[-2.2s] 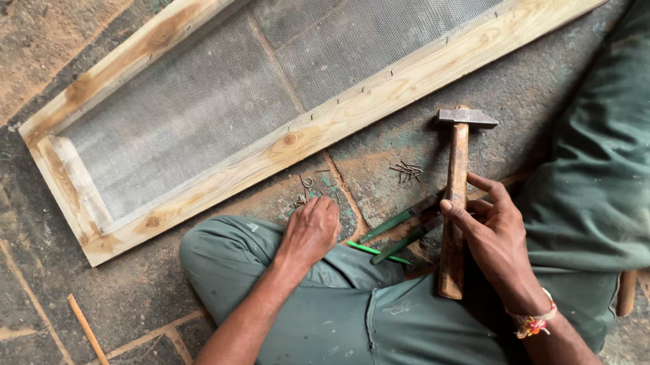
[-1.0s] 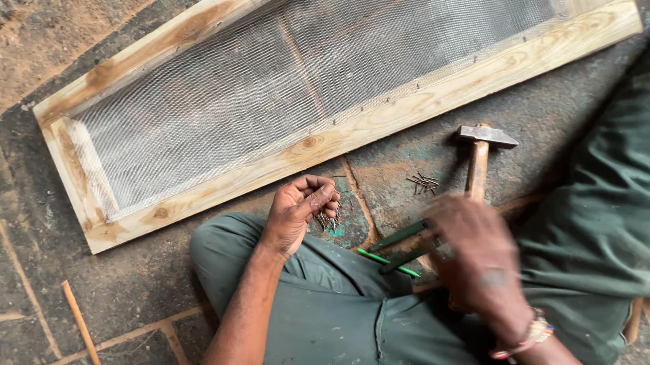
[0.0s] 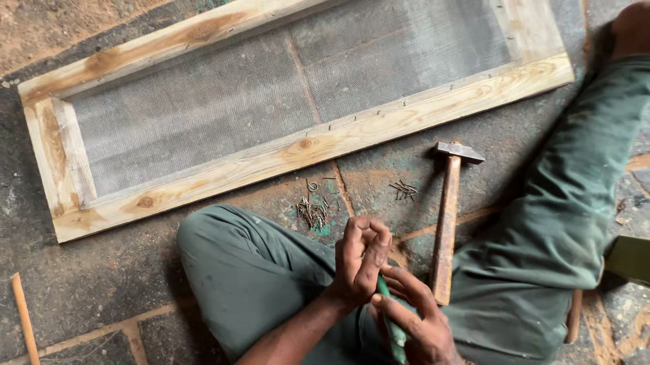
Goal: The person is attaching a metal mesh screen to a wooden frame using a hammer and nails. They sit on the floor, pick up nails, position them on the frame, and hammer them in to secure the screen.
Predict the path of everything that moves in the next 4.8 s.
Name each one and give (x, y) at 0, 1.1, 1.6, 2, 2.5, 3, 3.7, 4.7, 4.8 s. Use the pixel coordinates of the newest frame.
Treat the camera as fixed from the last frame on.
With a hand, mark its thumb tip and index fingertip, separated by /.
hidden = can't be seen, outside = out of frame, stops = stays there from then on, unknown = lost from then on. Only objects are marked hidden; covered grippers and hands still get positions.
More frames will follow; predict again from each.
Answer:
green-handled pincers: (389, 309) (421, 319) (426, 325) (423, 322) (431, 325) (430, 327) (416, 317) stops
small metal nail: hidden (475, 322) (494, 342) (469, 320) (490, 337) (494, 344) (481, 324) (465, 314) (466, 317)
left hand: (384, 238)/(382, 228) (463, 326)/(455, 319) (491, 342)/(473, 334) (461, 318)/(457, 309) (472, 331)/(470, 328) (476, 339)/(476, 343) (473, 328)/(461, 308) (454, 318)/(451, 309) (457, 323)/(454, 313)
right hand: (380, 317)/(378, 293) outside/(420, 345) (421, 362)/(438, 355) (420, 356)/(434, 340) (428, 363)/(433, 347) (426, 362)/(439, 354) (416, 348)/(432, 333) (421, 345)/(424, 327) (419, 345)/(425, 326)

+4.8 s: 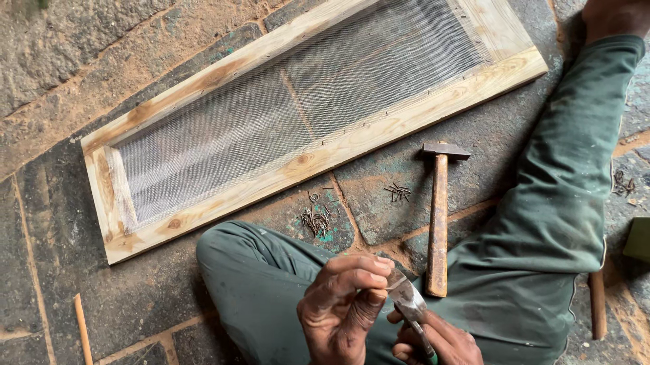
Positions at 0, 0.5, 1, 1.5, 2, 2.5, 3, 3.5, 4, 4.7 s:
wooden-handled hammer: (439, 210) (439, 210) (439, 210) (439, 210) (439, 210) (455, 193) (478, 188) (346, 112) (325, 97) (333, 105)
green-handled pincers: (415, 322) (409, 305) (380, 271) (382, 247) stops
small metal nail: (392, 286) hidden hidden hidden (260, 130) (252, 135) (252, 136) hidden hidden (250, 137)
left hand: (383, 292)/(382, 283) (362, 269)/(362, 262) (339, 195)/(342, 194) (283, 123)/(283, 131) (257, 128)/(256, 134) (250, 135)/(247, 142) (250, 135)/(248, 141) (251, 132)/(249, 138) (248, 134)/(247, 138) (249, 138)/(245, 133)
right hand: (397, 339)/(401, 318) (395, 329)/(402, 311) (375, 283)/(388, 253) (436, 117)/(461, 104) (404, 174)/(431, 142) (405, 172)/(435, 140) (428, 169)/(446, 158) (288, 109)/(282, 98) (264, 105)/(258, 102) (267, 106)/(261, 99)

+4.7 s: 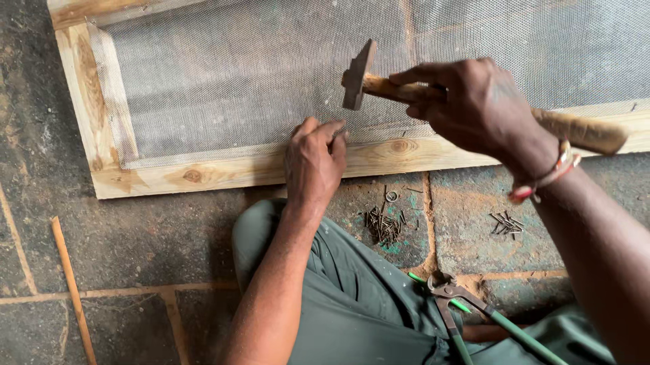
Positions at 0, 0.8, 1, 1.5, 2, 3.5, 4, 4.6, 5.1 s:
wooden-handled hammer: (472, 106) (447, 166) (439, 166) (435, 171) (467, 217) (476, 200) (499, 191) (454, 211) (454, 212)
wooden frame with mesh screen: (401, 61) (401, 61) (401, 61) (401, 61) (401, 61) (416, 58) (413, 53) (409, 56) (407, 62)
left hand: (343, 134)/(338, 123) (341, 144)/(339, 142) (341, 143)/(340, 141) (339, 145)/(339, 143) (166, 119)/(138, 122) (119, 157)/(131, 170) (124, 159)/(133, 172) (120, 158)/(125, 170) (116, 162)/(117, 176)
right hand: (409, 107)/(398, 85) (401, 154)/(385, 129) (402, 155)/(390, 136) (402, 166)/(390, 145) (453, 227)/(455, 192) (448, 205)/(457, 167) (462, 201)/(466, 154) (435, 225)/(435, 194) (441, 229)/(444, 191)

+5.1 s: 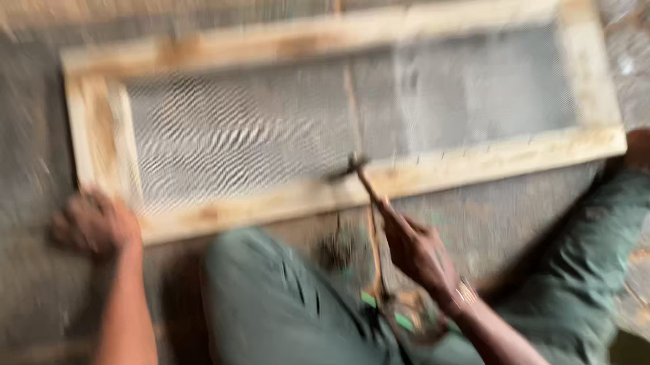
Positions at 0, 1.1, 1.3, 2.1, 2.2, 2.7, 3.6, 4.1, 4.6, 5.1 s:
wooden-handled hammer: (396, 223) (435, 303) (435, 323) stops
wooden frame with mesh screen: (350, 117) (366, 123) stops
left hand: (80, 178)/(71, 196) (441, 154)/(426, 120) (390, 207)/(381, 195) (363, 259)/(358, 253) (360, 254)/(355, 253) (361, 258)/(353, 254) (358, 256)/(355, 254) (360, 256)/(358, 253) (357, 252)/(354, 248) (356, 244)/(351, 240)
right hand: (388, 231)/(389, 198) (479, 291)/(479, 274) (518, 325)/(519, 306) outside outside (474, 334)/(474, 356) (445, 324)/(450, 341) (390, 290)/(385, 280) (376, 295)/(370, 260) (371, 268)/(366, 259)

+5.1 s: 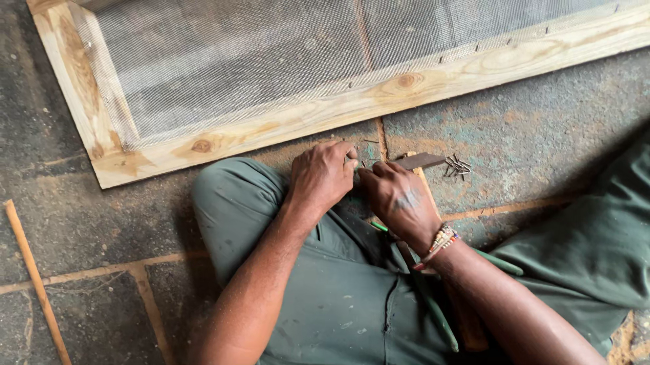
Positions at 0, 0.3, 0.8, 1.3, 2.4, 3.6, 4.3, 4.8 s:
wooden-handled hammer: (422, 182) (422, 182) (422, 182) (422, 182) outside (345, 11) (326, 34) (323, 47)
small metal nail: hidden hidden (371, 158) (299, 78) (294, 72) (295, 78) (292, 86) hidden
left hand: (354, 163)/(349, 158) (351, 157)/(347, 153) (367, 162)/(369, 159) (298, 74)/(294, 79) (286, 68)/(279, 72) (289, 75)/(285, 78) (280, 84)/(280, 79) (203, 75)/(200, 62)
right hand: (371, 189)/(367, 180) (362, 181)/(363, 176) (371, 163)/(376, 155) (420, 216)/(445, 178) (339, 29)/(329, 14) (352, 60)/(343, 30) (339, 70)/(323, 49) (345, 78)/(346, 57)

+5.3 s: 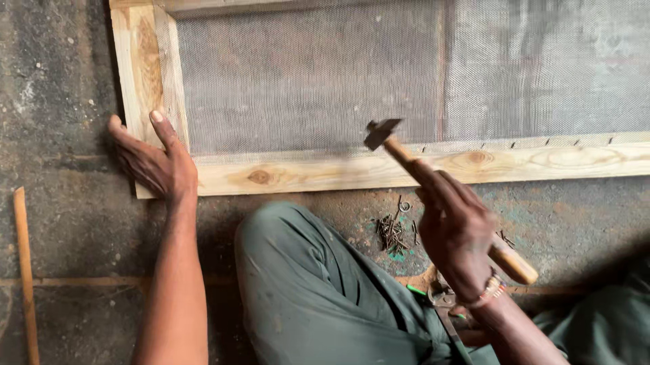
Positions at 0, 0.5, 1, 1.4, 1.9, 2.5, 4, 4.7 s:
wooden-handled hammer: (445, 198) (430, 199) (441, 193) (445, 181) (438, 191) (541, 309) (550, 331) (550, 331)
wooden frame with mesh screen: (457, 71) (456, 67) (454, 66) (443, 65) (446, 63) (478, 87) (467, 106) (467, 106)
left hand: (157, 117)/(110, 117) (153, 114)/(114, 116) (154, 113)/(116, 115) (153, 111)/(115, 113) (152, 109)/(104, 112) (184, 120)/(145, 134) (398, 126)/(379, 108) (399, 127)/(382, 113)
right hand: (426, 184)/(424, 159) (424, 190)/(422, 170) (427, 179)/(432, 153) (427, 180)/(421, 157) (430, 186)/(415, 160) (536, 313)/(537, 281) (397, 260)/(399, 256) (399, 261)/(404, 251)

